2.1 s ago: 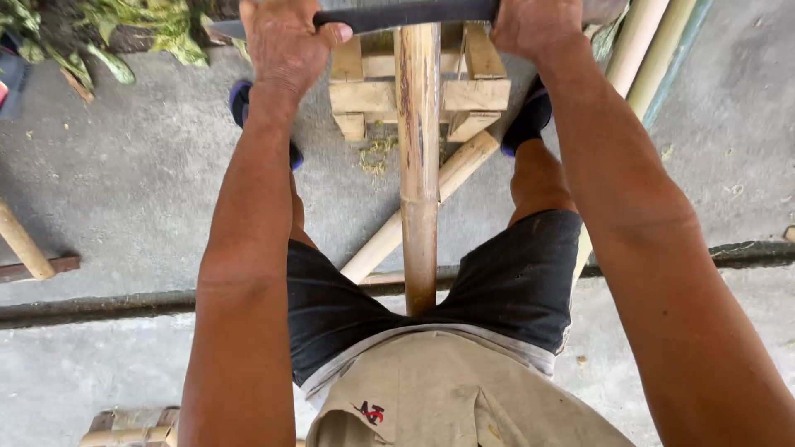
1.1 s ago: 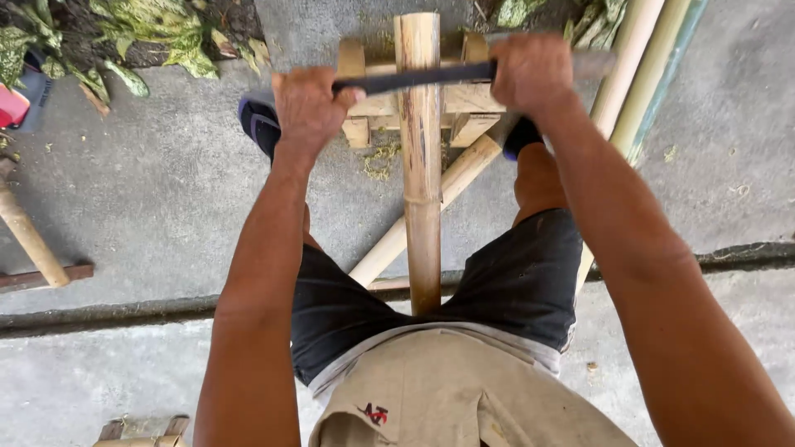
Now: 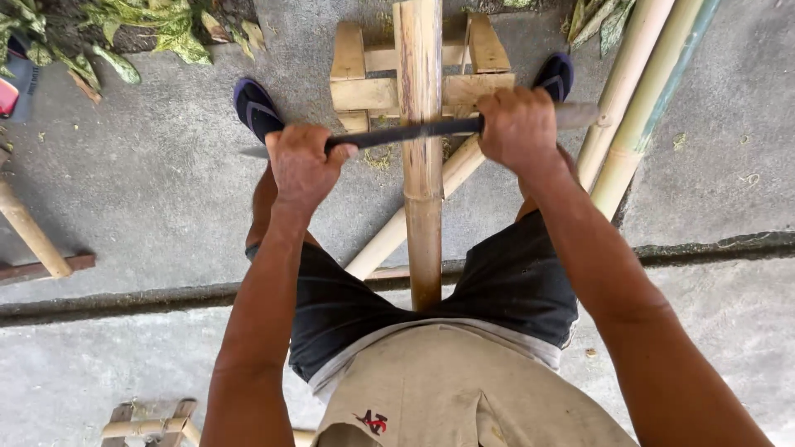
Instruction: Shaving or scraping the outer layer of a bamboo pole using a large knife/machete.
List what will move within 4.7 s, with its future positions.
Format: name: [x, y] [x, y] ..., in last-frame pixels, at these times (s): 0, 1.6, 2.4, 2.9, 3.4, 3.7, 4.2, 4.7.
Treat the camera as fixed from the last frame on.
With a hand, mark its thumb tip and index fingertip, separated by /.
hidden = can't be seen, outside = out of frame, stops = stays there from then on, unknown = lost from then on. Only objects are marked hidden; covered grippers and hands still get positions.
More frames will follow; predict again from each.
machete with dark blade and wooden handle: [420, 130] [416, 19] [410, 56] [411, 110] [416, 77] [418, 96] [417, 152] [427, 36]
left hand: [356, 148]/[331, 146] [350, 54]/[321, 58] [355, 74]/[329, 78] [358, 120]/[335, 120] [353, 95]/[330, 96] [354, 118]/[331, 118] [359, 160]/[336, 159] [362, 60]/[334, 63]

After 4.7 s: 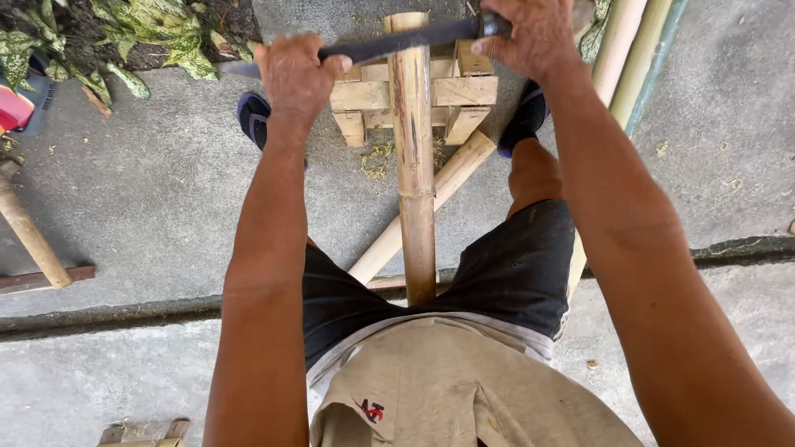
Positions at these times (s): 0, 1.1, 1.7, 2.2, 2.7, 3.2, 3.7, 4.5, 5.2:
machete with dark blade and wooden handle: [410, 40] [407, 84] [411, 116] [410, 150] [405, 157] [401, 146] [406, 110] [411, 142] [413, 137]
left hand: [351, 61]/[324, 65] [350, 115]/[331, 120] [350, 143]/[329, 146] [348, 153]/[332, 156] [352, 170]/[331, 166] [354, 161]/[334, 161] [357, 125]/[333, 127] [359, 152]/[337, 150] [363, 145]/[339, 148]
right hand: [473, 57]/[487, 20] [469, 94]/[480, 50] [463, 124]/[473, 85] [453, 154]/[468, 114] [456, 165]/[471, 130] [456, 163]/[475, 130] [468, 126]/[484, 92] [464, 149]/[477, 112] [466, 141]/[483, 110]

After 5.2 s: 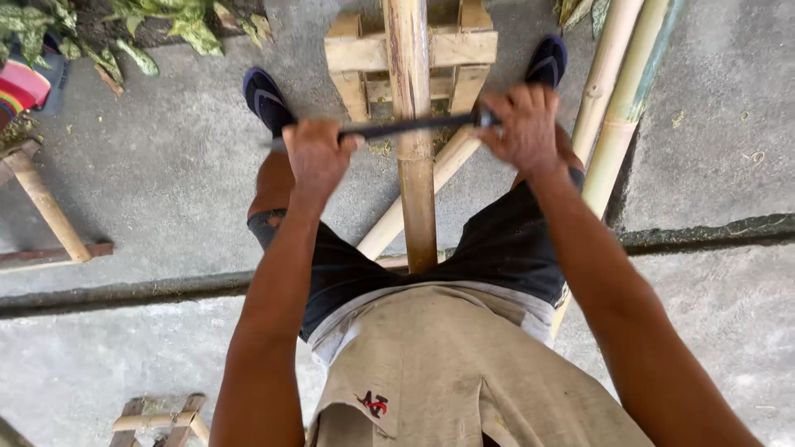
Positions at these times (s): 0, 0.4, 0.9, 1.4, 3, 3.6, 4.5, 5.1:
machete with dark blade and wooden handle: [412, 124] [413, 129] [417, 126] [419, 150] [401, 38] [405, 127] [400, 36] [404, 161]
left hand: [361, 133]/[338, 136] [364, 136]/[339, 139] [366, 141]/[341, 142] [372, 163]/[347, 159] [351, 56]/[326, 59] [363, 141]/[341, 145] [346, 47]/[324, 40] [358, 176]/[335, 175]
right hand: [467, 128]/[484, 95] [469, 136]/[482, 101] [470, 136]/[481, 104] [470, 162]/[487, 127] unknown

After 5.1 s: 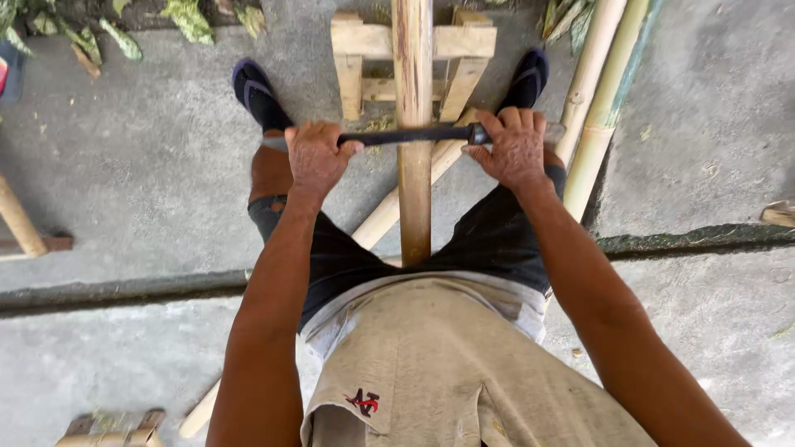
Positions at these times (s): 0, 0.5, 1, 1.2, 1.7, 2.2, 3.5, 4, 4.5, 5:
machete with dark blade and wooden handle: [414, 135] [408, 10] [405, 2] outside [408, 23] [416, 102] [410, 147] [413, 132] [416, 112] [411, 125]
left hand: [364, 147]/[339, 146] [347, 39]/[326, 40] [349, 27]/[330, 24] [349, 24]/[330, 17] [347, 40]/[329, 39] [355, 120]/[337, 118] [357, 157]/[339, 152] [356, 137]/[344, 136] [359, 133]/[341, 133] [366, 130]/[343, 130]
right hand: [460, 151]/[480, 113] [466, 33]/outside unknown

